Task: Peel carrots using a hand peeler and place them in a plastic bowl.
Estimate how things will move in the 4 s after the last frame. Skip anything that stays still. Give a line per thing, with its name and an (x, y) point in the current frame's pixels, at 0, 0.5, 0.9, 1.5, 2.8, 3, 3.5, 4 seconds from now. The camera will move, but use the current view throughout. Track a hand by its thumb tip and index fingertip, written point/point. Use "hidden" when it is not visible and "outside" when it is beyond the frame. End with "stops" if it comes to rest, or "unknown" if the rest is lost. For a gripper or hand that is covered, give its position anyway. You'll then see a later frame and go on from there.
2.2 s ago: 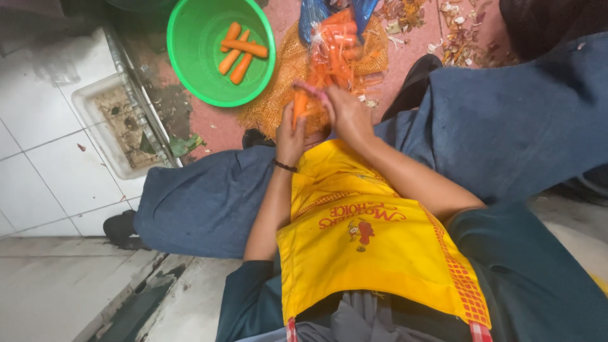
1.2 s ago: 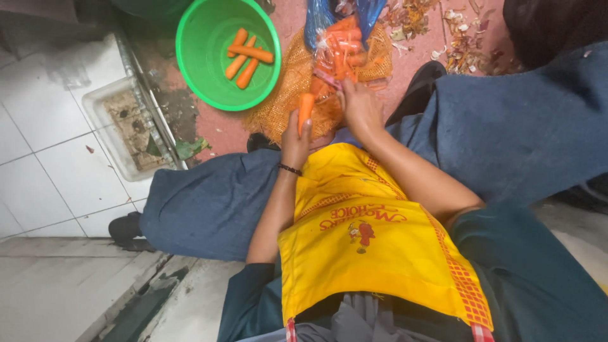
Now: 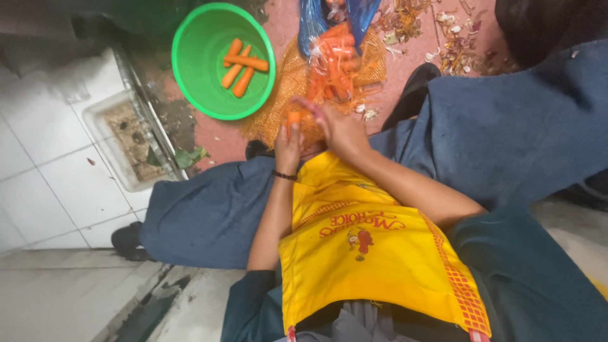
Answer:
pink hand peeler: (311, 107) (311, 108) (311, 116) (314, 107) (377, 62) (324, 79) (356, 40) (309, 74)
peeled carrot: (294, 123) (298, 127) (301, 127) (304, 125) (334, 96) (286, 78) (229, 68) (229, 68)
clear plastic bag of carrots: (332, 72) (332, 72) (332, 72) (332, 72) (332, 72) (332, 72) (330, 72) (323, 82)
left hand: (296, 123)/(302, 125) (295, 125)/(304, 128) (303, 126)/(295, 121) (298, 125)/(303, 127) (307, 135)/(300, 137) (306, 134)/(300, 140) (301, 127)/(293, 120) (299, 132)/(289, 114)
right hand: (323, 117)/(328, 111) (323, 121)/(329, 113) (319, 123)/(327, 117) (320, 118)/(329, 115) (347, 80)/(350, 84) (312, 69)/(317, 65) (350, 58)/(349, 54) (317, 78)/(317, 70)

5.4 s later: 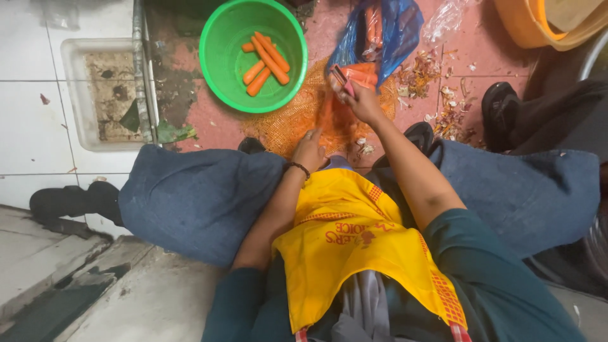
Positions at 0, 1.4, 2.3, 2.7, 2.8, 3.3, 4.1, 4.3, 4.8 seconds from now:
pink hand peeler: (343, 82) (333, 116) (341, 105) (371, 93) (373, 91) (340, 127) (342, 121) (318, 139) (313, 140)
clear plastic bag of carrots: (337, 108) (313, 125) (319, 119) (338, 123) (337, 118) (326, 100) (325, 95) stops
unpeeled carrot: hidden hidden hidden (350, 140) (359, 150) (344, 143) (314, 123) (306, 120) (297, 123)
left hand: (324, 146)/(320, 126) (300, 117)/(292, 114) (337, 142)/(333, 139) (311, 123)/(313, 124) (312, 122)/(313, 121) (305, 135)/(302, 122) (311, 119)/(318, 114) (299, 117)/(314, 119) (290, 122)/(301, 123)
right hand: (339, 95)/(341, 92) (334, 139)/(339, 123) (342, 125)/(345, 129) (364, 113)/(363, 113) (366, 111)/(365, 110) (348, 136)/(350, 129) (341, 140)/(345, 139) (332, 148)/(333, 146) (324, 151)/(325, 141)

